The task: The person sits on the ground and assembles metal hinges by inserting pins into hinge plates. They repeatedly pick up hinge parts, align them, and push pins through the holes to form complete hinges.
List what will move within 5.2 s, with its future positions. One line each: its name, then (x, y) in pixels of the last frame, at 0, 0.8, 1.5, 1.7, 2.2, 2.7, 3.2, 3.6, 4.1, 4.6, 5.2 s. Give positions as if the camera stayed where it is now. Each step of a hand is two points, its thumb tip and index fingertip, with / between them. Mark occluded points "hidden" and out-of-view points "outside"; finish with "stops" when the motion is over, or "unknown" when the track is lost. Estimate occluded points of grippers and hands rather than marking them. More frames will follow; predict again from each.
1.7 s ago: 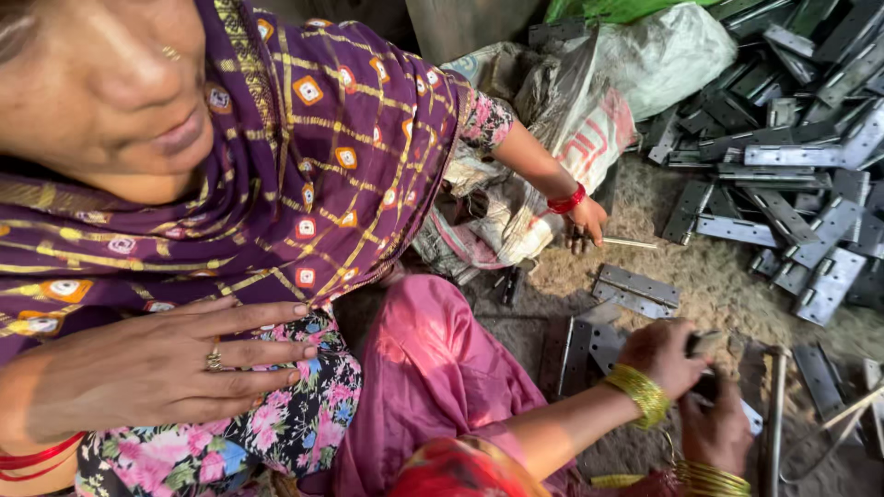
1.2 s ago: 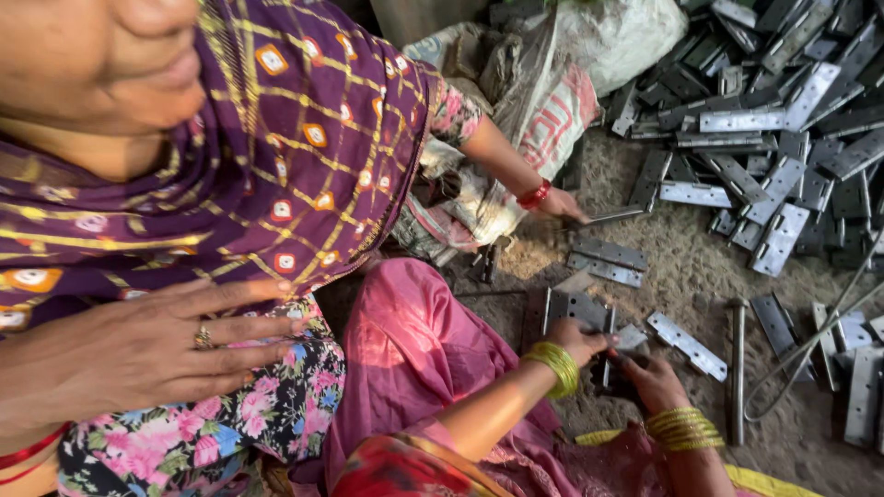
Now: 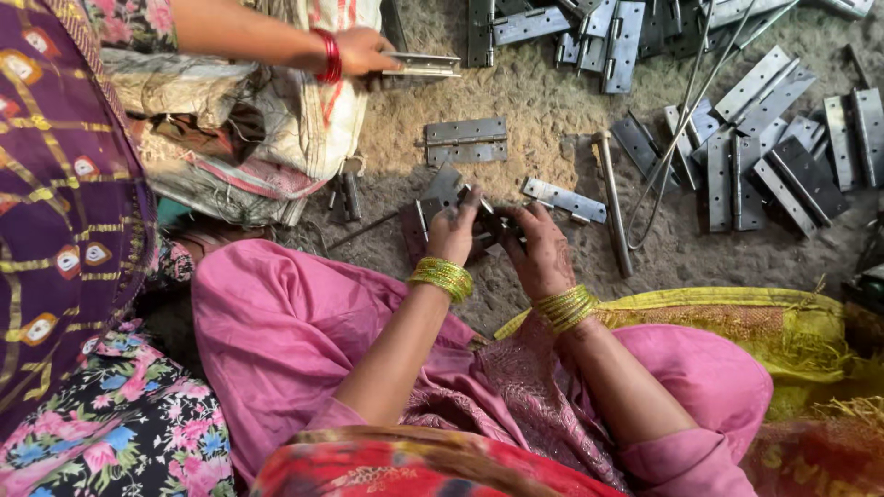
small bunch of steel hinges: (490, 221) (494, 232) (478, 228) (482, 227) (466, 219) (426, 240) (441, 236) (537, 225) (556, 216) (544, 220) (559, 205)
left hand: (473, 200)/(472, 227) (475, 229)/(472, 229) (472, 223)/(459, 213) (473, 223)/(449, 210) (462, 227)/(453, 224) (419, 238)/(404, 223) (456, 237)/(408, 218) (503, 173)/(487, 175) (470, 139)/(475, 127) (481, 181)/(485, 125) (547, 238)/(546, 163)
right hand: (506, 233)/(505, 209) (493, 235)/(489, 248) (493, 233)/(491, 227) (489, 229)/(483, 240) (486, 239)/(487, 246) (505, 216)/(492, 214) (514, 227)/(504, 217) (540, 209)/(541, 210) (567, 207)/(578, 202) (561, 207)/(581, 200) (582, 190)/(576, 194)

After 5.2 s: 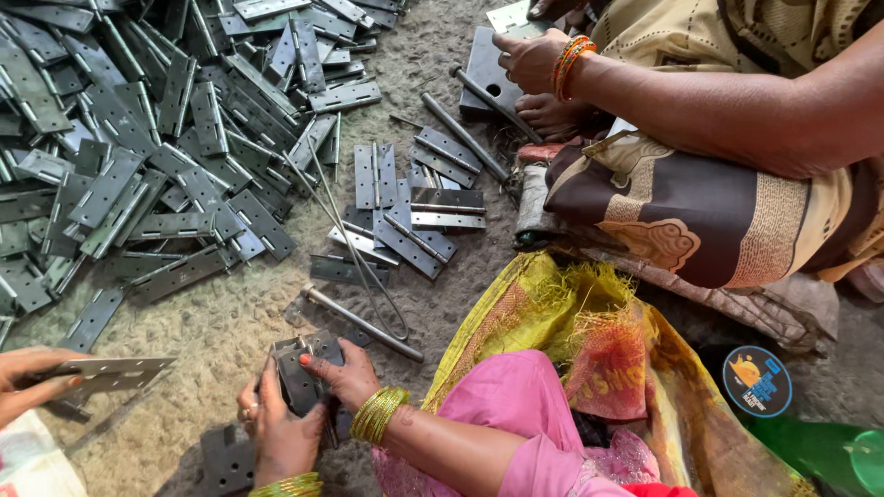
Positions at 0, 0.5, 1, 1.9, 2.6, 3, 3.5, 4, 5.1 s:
long steel bolt used as a hammer: (363, 323) (363, 323) (341, 315) (267, 495) (296, 331) (299, 327) (303, 370) stops
small bunch of steel hinges: (307, 376) (306, 415) (237, 422) (331, 384) (264, 405) (353, 260) (387, 197) (403, 222) (403, 222)
left hand: (328, 403)/(263, 361) (319, 425)/(324, 442) (241, 466)/(214, 464) (317, 436)/(278, 440) (272, 424)/(254, 427) (354, 259)/(353, 259) (371, 210)/(384, 198) (273, 236)/(222, 236) (244, 473)/(247, 473)
right hand: (306, 355)/(313, 351) (292, 403)/(311, 375) (371, 349)/(387, 320) outside/(341, 486) (343, 353)/(361, 349) (347, 356)/(354, 341) (314, 338)/(322, 317) (313, 339)/(314, 327) (285, 492)/(285, 453)

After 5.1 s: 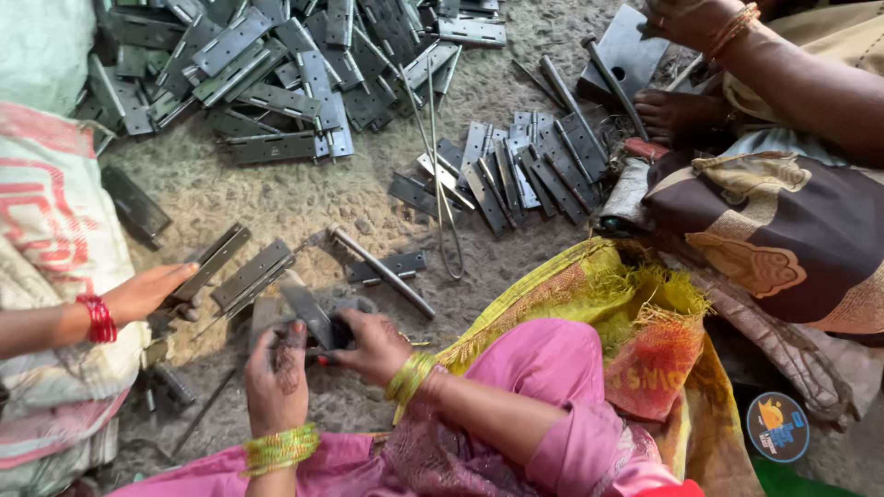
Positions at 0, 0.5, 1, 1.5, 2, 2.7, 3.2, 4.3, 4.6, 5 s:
steel hinge: (315, 320) (349, 348) (505, 164) (484, 173) stops
dark steel hinge: hidden (305, 328) (332, 305) (339, 314) (355, 285) (388, 227) stops
steel hinge with pin: hidden hidden hidden hidden hidden hidden hidden (344, 264) (316, 300) (307, 313)
left hand: (300, 329)/(296, 333) (292, 332)/(293, 327) (319, 307)/(321, 307) (323, 317)/(327, 318) (345, 296)/(340, 285) (344, 296)/(338, 277) (322, 242)/(318, 236) (346, 278)/(325, 261) (304, 281)/(310, 285) (304, 297)/(301, 290)
right hand: (327, 361)/(333, 329) (340, 326)/(337, 328) (489, 182)/(501, 174) (527, 155)/(587, 140) (378, 242)/(382, 220) (402, 204)/(393, 205) (390, 215)/(395, 212) (355, 243)/(352, 240) (328, 291)/(326, 295) (325, 308)/(317, 302)

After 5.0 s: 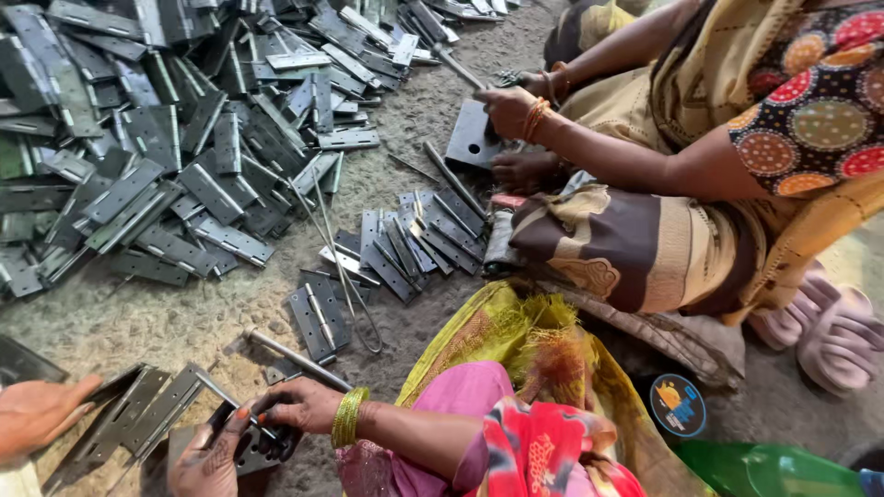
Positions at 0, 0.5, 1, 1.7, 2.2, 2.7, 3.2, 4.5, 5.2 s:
long steel bolt used as a hammer: (297, 360) (297, 360) (297, 360) (297, 360) (297, 360) (297, 360) hidden (261, 339) (225, 335)
steel hinge with pin: (249, 425) (243, 433) (251, 458) (233, 457) (254, 431) (248, 425) (304, 316) hidden hidden
steel butt hinge: hidden hidden hidden hidden hidden hidden hidden (207, 464) (224, 451)
left hand: (242, 409)/(239, 404) (233, 406)/(233, 402) (232, 442)/(235, 439) (224, 444)/(223, 450) (213, 464)/(226, 455) (241, 433)/(240, 429) (313, 321)/(288, 334) (216, 465)/(193, 453) (231, 466)/(199, 450)
right hand: (266, 415)/(258, 412) (256, 429)/(254, 419) outside/(278, 486) (268, 444)/(260, 443) (299, 404)/(291, 414) (309, 387)/(316, 374) (325, 400)/(328, 386) (293, 369)/(294, 368) (232, 471)/(249, 452)

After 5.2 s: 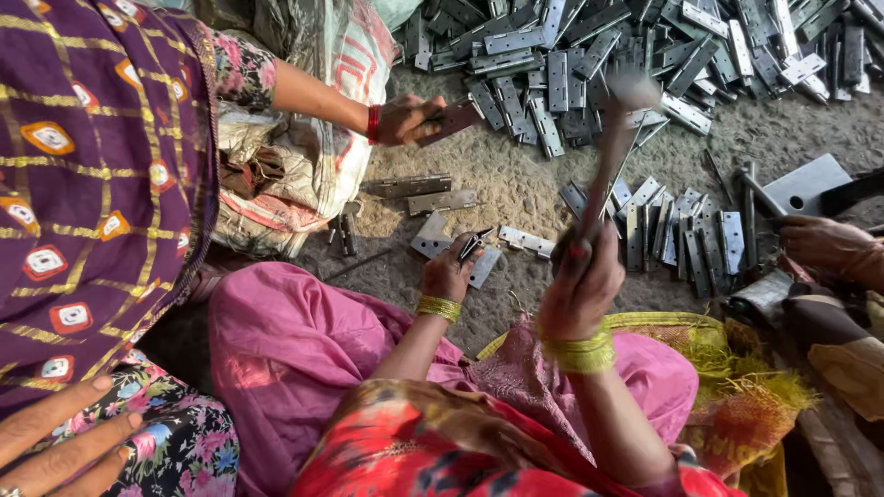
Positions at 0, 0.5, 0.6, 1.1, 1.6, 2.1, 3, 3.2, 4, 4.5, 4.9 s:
long steel bolt used as a hammer: (608, 166) (548, 274) (490, 252) (546, 255) stops
bent wire tongs: (615, 203) (615, 203) (615, 203) (615, 203) (615, 203) (615, 203) (665, 143) (697, 83) (621, 187) (665, 51) (605, 121)
steel butt hinge: (472, 247) (474, 252) (471, 261) (493, 249) (677, 222) (704, 254) (681, 217) hidden hidden hidden hidden
left hand: (474, 258)/(471, 232) (477, 264)/(471, 242) (477, 268)/(472, 245) (505, 243)/(485, 247) (551, 413)/(541, 398) (565, 316)/(559, 296) (529, 258)/(517, 219) (516, 270)/(508, 232) (459, 228)/(473, 194) (540, 270)/(534, 238) (529, 271)/(524, 239)
right hand: (540, 248)/(543, 249) (539, 275)/(541, 273) (505, 291)/(519, 292) (531, 258)/(529, 263) (677, 224)/(651, 227) (716, 239)/(692, 247) (638, 212)/(655, 204) (664, 156)/(682, 138) (608, 274)/(627, 234) (633, 121)/(656, 96) (569, 204)/(592, 173)

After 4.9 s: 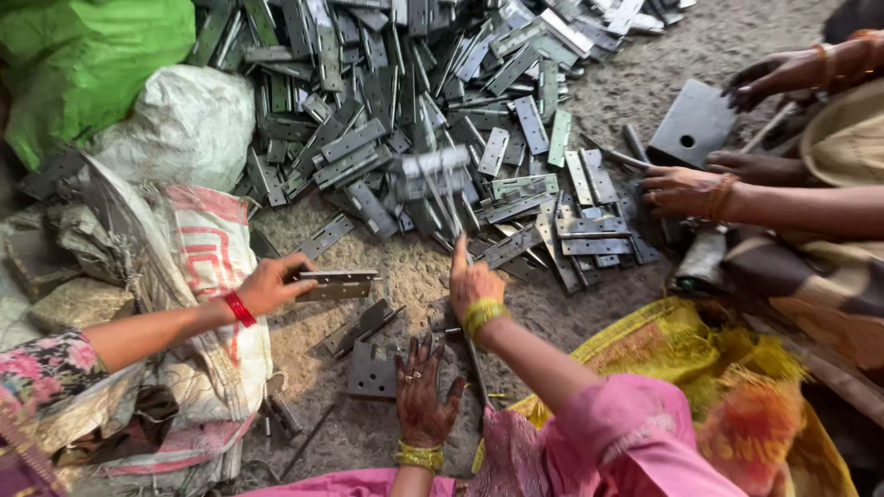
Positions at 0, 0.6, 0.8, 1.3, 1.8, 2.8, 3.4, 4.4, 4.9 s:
long steel bolt used as a hammer: (477, 370) (477, 370) (477, 370) (477, 370) (477, 370) (477, 370) (477, 370) (404, 361) (391, 376)
bent wire tongs: (439, 193) (551, 234) (543, 208) (533, 207) (568, 271) stops
grey steel hinge: hidden (385, 387) (385, 387) (416, 389) (423, 388) (434, 363) (415, 399) (399, 378) (394, 372)
left hand: (459, 375)/(437, 343) (428, 411)/(409, 389) (425, 408)/(410, 387) (427, 408)/(414, 388) (409, 396)/(405, 388) (409, 371)/(411, 366) (408, 406)/(421, 383) (406, 381)/(389, 359) (403, 375)/(391, 359)
right hand: (465, 272)/(467, 231) (569, 282)/(569, 244) (544, 260)/(545, 252) (533, 257)/(538, 253) (443, 385)/(447, 392) (458, 360)/(455, 356) (434, 392)/(439, 376) (440, 379)/(446, 375) (417, 389)/(434, 380)

